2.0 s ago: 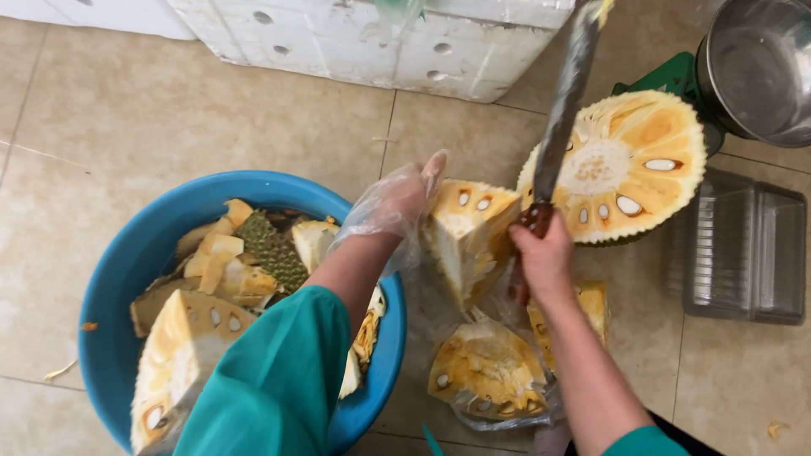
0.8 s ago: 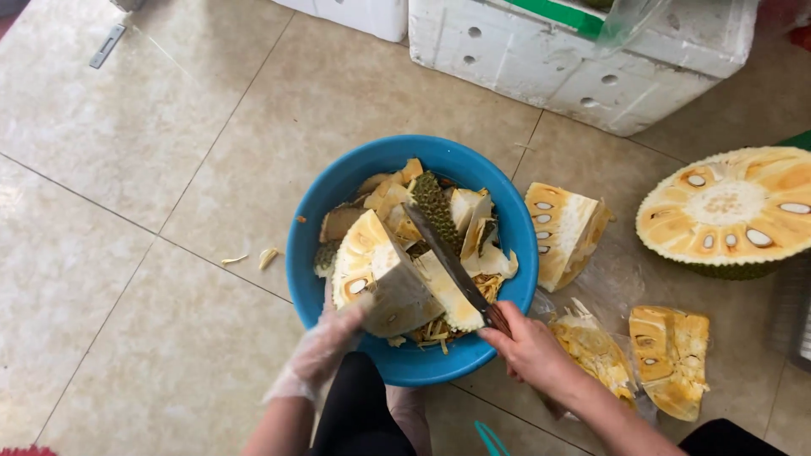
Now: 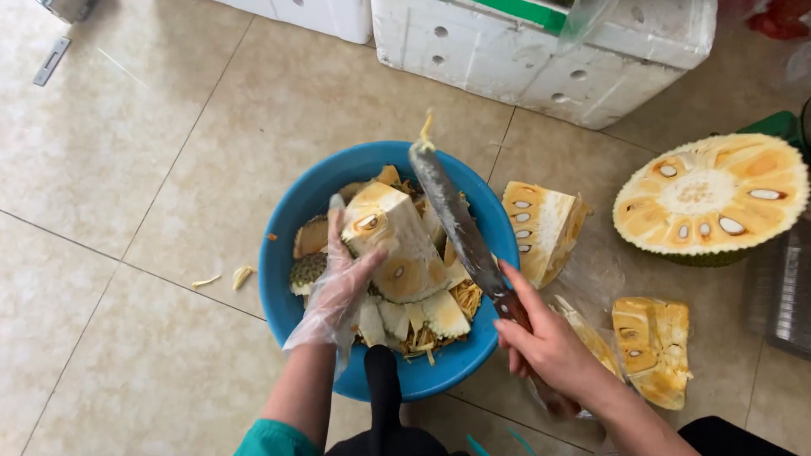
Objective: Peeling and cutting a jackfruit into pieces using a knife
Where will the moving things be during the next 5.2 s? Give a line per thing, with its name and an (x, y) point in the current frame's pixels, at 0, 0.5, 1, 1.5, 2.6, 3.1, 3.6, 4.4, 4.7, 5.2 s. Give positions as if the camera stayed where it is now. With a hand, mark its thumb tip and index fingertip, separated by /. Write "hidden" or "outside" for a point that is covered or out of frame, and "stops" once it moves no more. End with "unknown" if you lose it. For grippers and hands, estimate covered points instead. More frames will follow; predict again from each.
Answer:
large knife with wooden handle: (488, 272) (459, 275) (448, 281) (421, 252) (477, 279) (486, 285) (492, 270) (467, 274) (461, 282) (446, 281)
jackfruit wedge with green rind: (393, 243) (396, 241) (402, 244) (398, 238) (415, 233) (426, 231) (423, 233) (403, 233) (420, 237) (432, 239)
left hand: (385, 250)/(338, 207) (386, 255)/(365, 218) (387, 257)/(367, 218) (408, 244)/(366, 214) (407, 216)/(379, 191) (422, 229)/(392, 195) (379, 184)/(382, 200) (370, 218)/(352, 191) (398, 234)/(365, 206) (405, 249)/(399, 232)
right hand: (496, 323)/(499, 262) (470, 346)/(475, 275) (463, 347)/(458, 278) (449, 328)/(431, 268) (519, 350)/(485, 287) (542, 372)/(503, 305) (508, 316)/(494, 249) (480, 351)/(489, 283) (476, 362)/(480, 302) (465, 362)/(449, 302)

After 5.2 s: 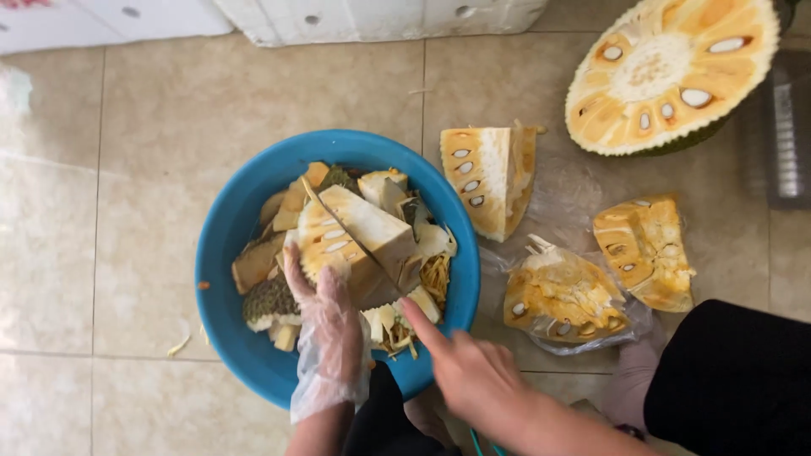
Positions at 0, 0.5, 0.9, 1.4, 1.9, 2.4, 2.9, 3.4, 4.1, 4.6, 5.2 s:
large knife with wooden handle: (390, 279) (421, 305) (422, 308) (532, 305) (445, 297) (376, 300) (348, 282) (366, 278) (396, 284) (398, 278) (404, 285)
jackfruit wedge with green rind: (352, 244) (360, 250) (370, 256) (364, 258) (317, 285) (319, 278) (326, 272) (329, 255) (327, 244) stops
left hand: (319, 273)/(314, 250) (344, 261)/(294, 239) (340, 262)/(304, 239) (323, 225)/(305, 202) (285, 283)/(240, 259) (294, 290)/(239, 272) (297, 276)/(251, 259) (306, 248)/(257, 228) (296, 230)/(257, 198) (281, 206)/(257, 178) (291, 204)/(272, 178)
right hand: (435, 356)/(400, 300) (484, 383)/(446, 335) (484, 387)/(433, 332) (549, 383)/(542, 304) (480, 364)/(464, 296) (414, 379)/(392, 304) (400, 355)/(366, 292) (412, 338)/(376, 277) (433, 349)/(407, 276) (441, 344)/(412, 274) (463, 341)/(417, 283)

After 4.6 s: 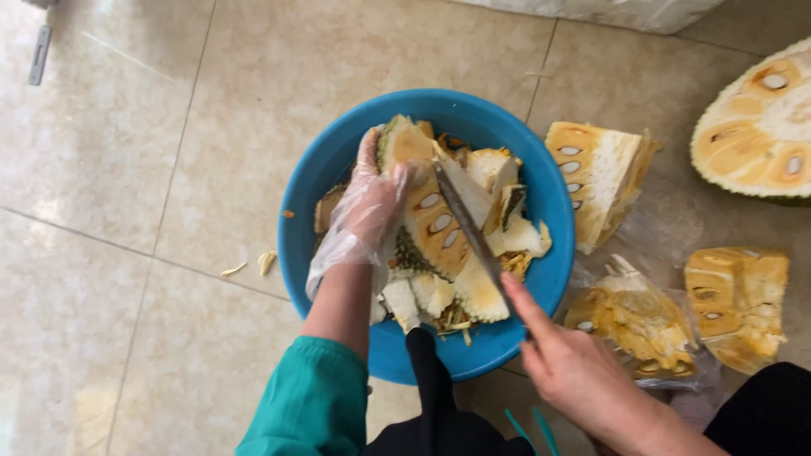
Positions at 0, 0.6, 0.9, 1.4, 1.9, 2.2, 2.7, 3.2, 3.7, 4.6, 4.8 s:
large knife with wooden handle: (492, 266) (494, 275) (486, 268) (484, 262) (487, 253) (484, 249) (484, 245) (492, 261) (586, 326) (524, 312) (527, 276)
jackfruit wedge with green rind: (428, 203) (427, 207) (420, 209) (426, 194) (431, 190) (424, 184) (427, 181) (418, 182) (439, 221) (400, 233) (420, 216)
left hand: (400, 163)/(374, 128) (409, 163)/(388, 132) (406, 160)/(375, 127) (395, 148)/(376, 118) (399, 134)/(399, 120) (405, 143)/(407, 131) (406, 135)/(404, 124) (381, 126)/(372, 110) (412, 195)/(387, 142) (332, 240)/(352, 202) (390, 252)/(347, 188)
right hand: (524, 345)/(507, 266) (546, 347)/(507, 276) (531, 336)/(506, 273) (513, 331)/(496, 281) (521, 327)/(496, 264) (527, 324)/(493, 264) (522, 320)/(494, 256) (517, 336)/(505, 281) (594, 399)/(597, 314) (533, 378)/(533, 291) (523, 311)/(525, 234)

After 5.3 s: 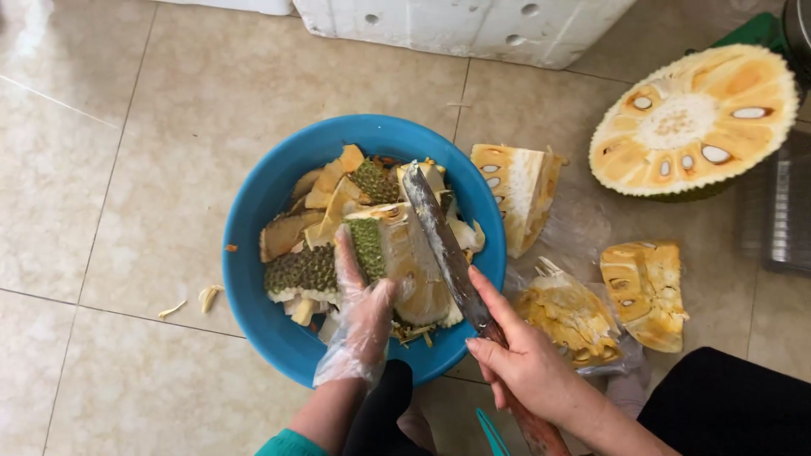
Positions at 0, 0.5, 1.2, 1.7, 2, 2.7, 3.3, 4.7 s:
large knife with wooden handle: (464, 289) (465, 301) (445, 296) (458, 306) (468, 310) (471, 328) (475, 318) (487, 328)
jackfruit wedge with green rind: (399, 262) (406, 263) (400, 256) (402, 256) (409, 257) (401, 263) (406, 256) (372, 267)
left hand: (391, 282)/(340, 230) (397, 281)/(344, 223) (404, 278)/(352, 223) (405, 278)/(356, 217) (412, 276)/(365, 212) (396, 277)/(365, 205) (403, 278)/(371, 204) (356, 293)/(314, 225)
right hand: (472, 343)/(468, 268) (476, 362)/(474, 285) (471, 364)/(454, 296) (498, 373)/(467, 303) (505, 369)/(473, 301) (499, 391)/(482, 311) (515, 382)/(481, 311) (523, 409)/(497, 338)

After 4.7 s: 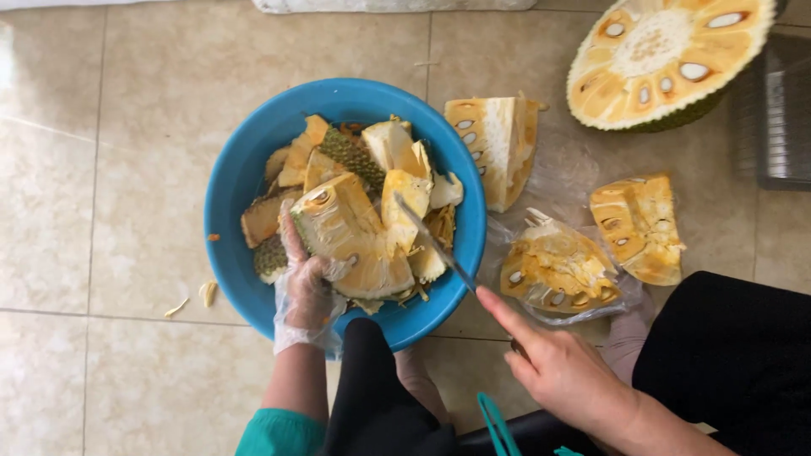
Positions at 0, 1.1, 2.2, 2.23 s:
large knife with wooden handle: (469, 281) (450, 289) (441, 211) (437, 210)
jackfruit wedge with green rind: (348, 238) (335, 237) (317, 236) (317, 236)
left hand: (334, 265)/(285, 205) (310, 245)/(276, 211) (275, 243)/(289, 215) (273, 244)/(287, 216)
right hand: (511, 354)/(480, 290) (522, 336)/(453, 303) (481, 281)/(455, 227) (476, 279)/(448, 227)

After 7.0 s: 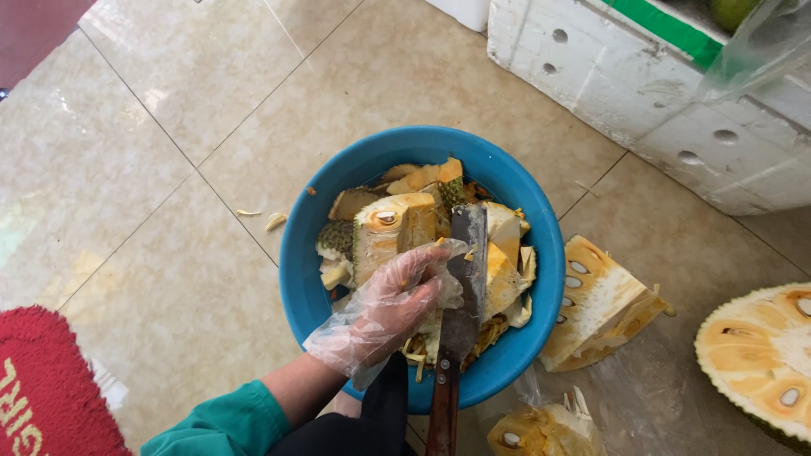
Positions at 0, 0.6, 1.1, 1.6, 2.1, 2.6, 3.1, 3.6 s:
large knife with wooden handle: (457, 323) (457, 323) (457, 323) (457, 323) (457, 323) (416, 314) (408, 362) (362, 354)
jackfruit wedge with green rind: (395, 238) (395, 238) (395, 238) (395, 238) (395, 238) (365, 255) (383, 271) (401, 273)
left hand: (440, 291)/(450, 260) (491, 296)/(516, 232) (697, 303)/(748, 150) (416, 244)/(402, 175) (326, 233)/(283, 177) (351, 229)/(355, 184) (347, 258)/(352, 240) (366, 286)/(364, 226)

